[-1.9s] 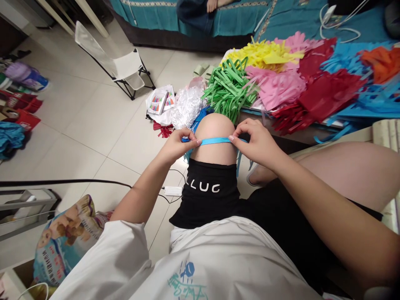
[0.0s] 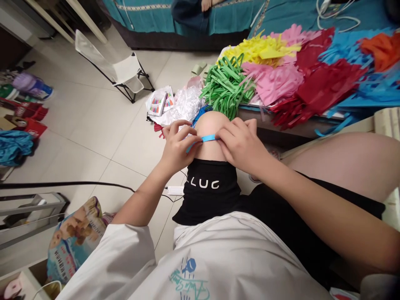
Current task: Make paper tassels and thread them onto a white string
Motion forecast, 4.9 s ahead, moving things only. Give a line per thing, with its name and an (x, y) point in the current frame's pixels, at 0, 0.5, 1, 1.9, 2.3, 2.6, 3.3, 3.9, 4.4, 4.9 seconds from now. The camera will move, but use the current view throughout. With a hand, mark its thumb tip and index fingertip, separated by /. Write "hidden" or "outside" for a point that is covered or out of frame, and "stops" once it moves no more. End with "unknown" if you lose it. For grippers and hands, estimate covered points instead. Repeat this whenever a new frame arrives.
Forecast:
light blue paper tassel: (208, 138) (211, 136) (209, 136) (212, 136) (213, 136) (212, 136) (212, 136) (211, 137) (214, 134) (246, 111)
left hand: (198, 139)/(199, 142) (201, 140)/(207, 139) (203, 136)/(204, 139) (200, 136)/(198, 139) (202, 138)/(198, 140) (201, 140)/(196, 140) (197, 140)/(192, 140) (198, 139)/(199, 141) (199, 137)/(202, 140) (234, 116)/(228, 116)
right hand: (222, 139)/(217, 140) (217, 140)/(213, 136) (213, 138)/(210, 135) (224, 132)/(222, 130) (222, 131)/(223, 130) (224, 131)/(226, 133) (226, 131)/(229, 134) (226, 138)/(223, 141) (225, 134)/(222, 137) (254, 115)/(262, 117)

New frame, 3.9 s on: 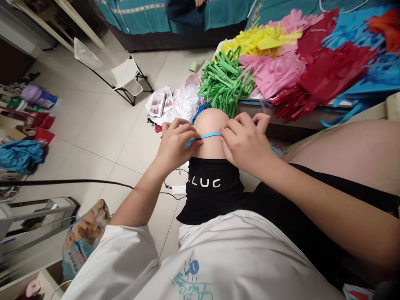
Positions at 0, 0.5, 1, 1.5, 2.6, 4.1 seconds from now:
light blue paper tassel: (211, 135) (213, 132) (244, 106) (336, 36) (317, 70) (286, 108)
left hand: (197, 138)/(198, 140) (198, 136)/(201, 139) (232, 112)/(226, 112) (328, 43)/(329, 40) (319, 77)/(305, 78) (313, 81)/(295, 79)
right hand: (226, 135)/(223, 139) (224, 131)/(221, 134) (253, 110)/(262, 111) (377, 29)/(340, 52) (355, 61)/(316, 79) (327, 54)/(306, 53)

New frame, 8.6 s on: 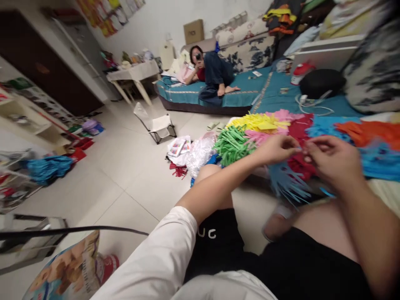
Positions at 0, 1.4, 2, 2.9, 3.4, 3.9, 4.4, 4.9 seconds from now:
light blue paper tassel: (286, 173) (268, 176) (267, 173) (270, 174) (269, 172) (270, 173) (270, 172) (277, 170)
left hand: (301, 155)/(297, 153) (293, 160)/(294, 146) (293, 158)/(292, 142) (307, 160)/(296, 149) (306, 162)/(290, 148) (303, 159)/(293, 149) (299, 159)/(296, 153) (298, 157)/(296, 151)

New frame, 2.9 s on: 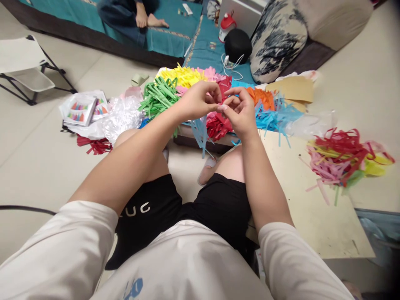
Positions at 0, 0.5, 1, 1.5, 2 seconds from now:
right hand: (216, 105)/(223, 96) (220, 107)/(222, 103) (224, 102)/(223, 104) (225, 97)/(227, 106) (232, 91)/(232, 102)

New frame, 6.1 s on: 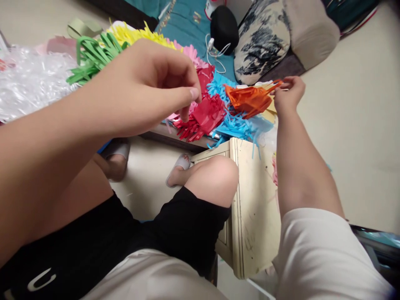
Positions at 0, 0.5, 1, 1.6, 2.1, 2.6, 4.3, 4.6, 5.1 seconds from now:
stack of orange fringed paper: (251, 99) (238, 102) (239, 100) (240, 99) (267, 84) (303, 16) (177, 122) (159, 123) (165, 125)
left hand: (203, 98)/(195, 108) (204, 102)/(196, 112) (202, 103)/(195, 113) (201, 106)/(195, 112) (200, 104)/(193, 112) (186, 70)/(187, 65) (180, 79)/(156, 71) (189, 84)/(159, 80) (186, 96)/(171, 93)
right hand: (278, 93)/(284, 78) (239, 118)/(238, 115) unknown

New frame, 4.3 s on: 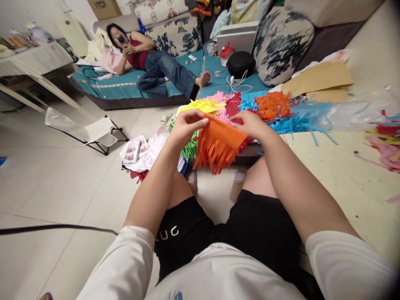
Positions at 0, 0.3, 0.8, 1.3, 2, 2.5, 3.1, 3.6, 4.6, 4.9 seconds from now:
stack of orange fringed paper: (219, 142) (208, 144) (212, 145) (208, 144) (212, 142) (212, 141) (211, 143) (179, 116) (224, 127) (288, 106)
single orange fringed paper sheet: hidden hidden hidden hidden hidden hidden hidden (230, 127) (241, 139) hidden
left hand: (211, 121)/(202, 122) (218, 120)/(204, 125) (219, 126)/(211, 128) (213, 126)/(207, 129) (218, 123)/(209, 121) (215, 122)/(211, 118) (214, 129)/(211, 124) (163, 95)/(158, 104) (201, 107)/(193, 105) (202, 106)/(195, 107)
right hand: (225, 126)/(231, 124) (214, 128)/(220, 129) (210, 128)/(221, 126) (208, 127)/(217, 129) (219, 118)/(222, 128) (215, 116)/(225, 128) (211, 120)/(222, 129) (233, 115)/(242, 121) (230, 111)/(231, 118) unknown

